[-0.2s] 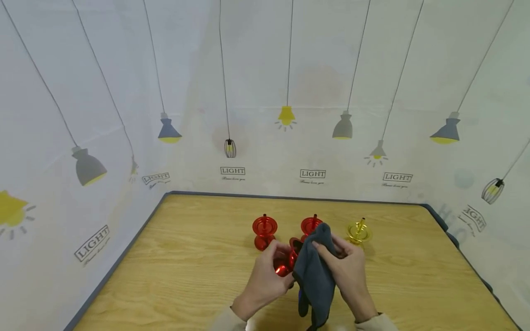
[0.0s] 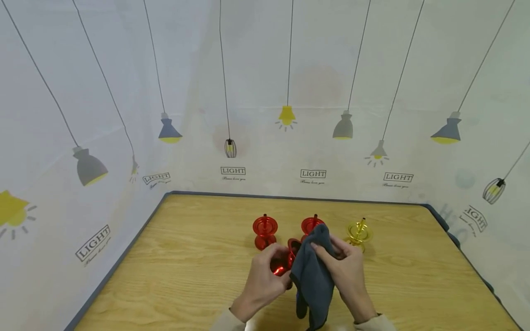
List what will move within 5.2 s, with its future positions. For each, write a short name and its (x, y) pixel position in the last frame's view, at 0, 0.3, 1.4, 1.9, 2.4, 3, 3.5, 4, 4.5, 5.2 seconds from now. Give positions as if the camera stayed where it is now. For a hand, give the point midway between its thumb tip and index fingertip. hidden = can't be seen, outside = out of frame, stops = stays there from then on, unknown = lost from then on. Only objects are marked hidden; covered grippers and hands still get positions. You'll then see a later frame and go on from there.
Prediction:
red metallic candle holder: (287, 262) (291, 268) (290, 280) (288, 266) (289, 274) (293, 286) (287, 273) (288, 274) (292, 281) (286, 269)
dark blue-gray cloth: (314, 273) (318, 276) (316, 278) (312, 278) (314, 280) (323, 282) (313, 278) (313, 279) (317, 278) (311, 285)
left hand: (294, 256) (298, 263) (297, 267) (294, 262) (296, 271) (299, 277) (293, 267) (294, 266) (296, 265) (283, 257)
right hand: (312, 233) (315, 235) (309, 240) (312, 236) (313, 239) (314, 243) (310, 237) (312, 238) (311, 239) (310, 249)

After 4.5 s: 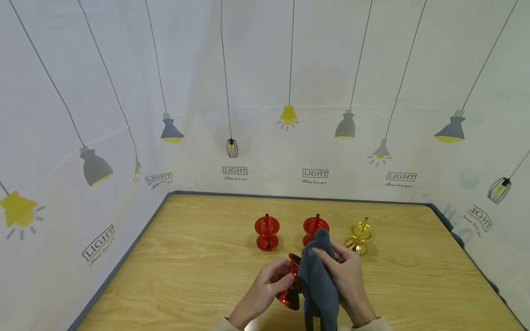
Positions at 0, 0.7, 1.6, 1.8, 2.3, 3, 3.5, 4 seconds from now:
red metallic candle holder: (294, 281) (287, 269) (288, 264) (288, 263) (287, 269) (285, 272) (291, 267) (289, 268)
dark blue-gray cloth: (319, 279) (312, 285) (312, 288) (309, 289) (306, 291) (308, 293) (312, 292) (308, 291)
left hand: (298, 265) (285, 257) (291, 260) (290, 256) (288, 259) (288, 264) stops
right hand: (313, 239) (312, 249) (306, 259) (303, 260) (302, 261) (305, 262) (308, 261) (303, 265)

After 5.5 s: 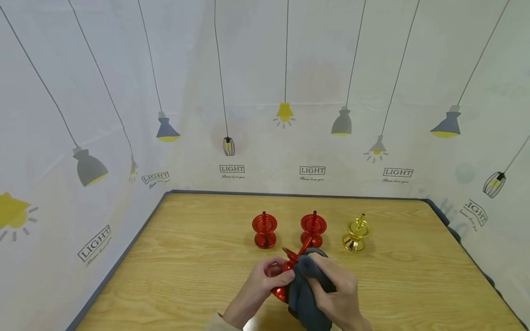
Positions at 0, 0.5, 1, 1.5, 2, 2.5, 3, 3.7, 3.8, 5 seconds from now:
left hand: (293, 263) (293, 260) (288, 260) (289, 259) (297, 259) (295, 260) (287, 263) (288, 265) (290, 264) (283, 266)

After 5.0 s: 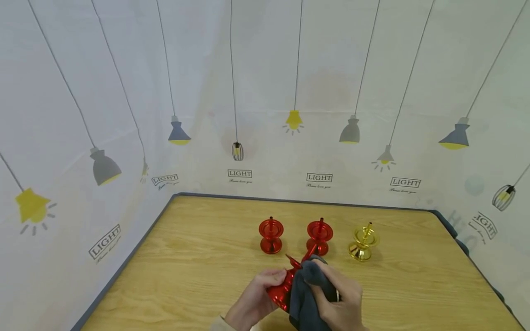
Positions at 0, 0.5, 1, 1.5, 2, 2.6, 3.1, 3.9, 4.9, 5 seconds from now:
dark blue-gray cloth: (309, 295) (310, 294) (313, 295) (313, 295) (314, 297) (316, 296) (318, 297) stops
left hand: (290, 270) (295, 269) (299, 269) (296, 272) (297, 271) (302, 271) (301, 274) (302, 276) (299, 267) (300, 267)
right hand: (308, 265) (310, 264) (311, 267) (311, 267) (314, 268) (316, 266) (316, 268) (317, 269) (312, 275) (312, 274)

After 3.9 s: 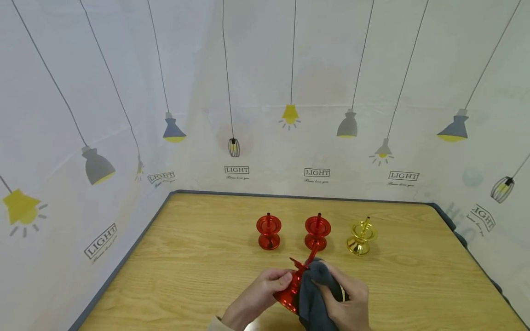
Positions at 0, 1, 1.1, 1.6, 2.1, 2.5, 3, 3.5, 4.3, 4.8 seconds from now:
right hand: (314, 265) (309, 272) (309, 271) (311, 270) (312, 272) (311, 272) (312, 273) (311, 275) (317, 274) (326, 268)

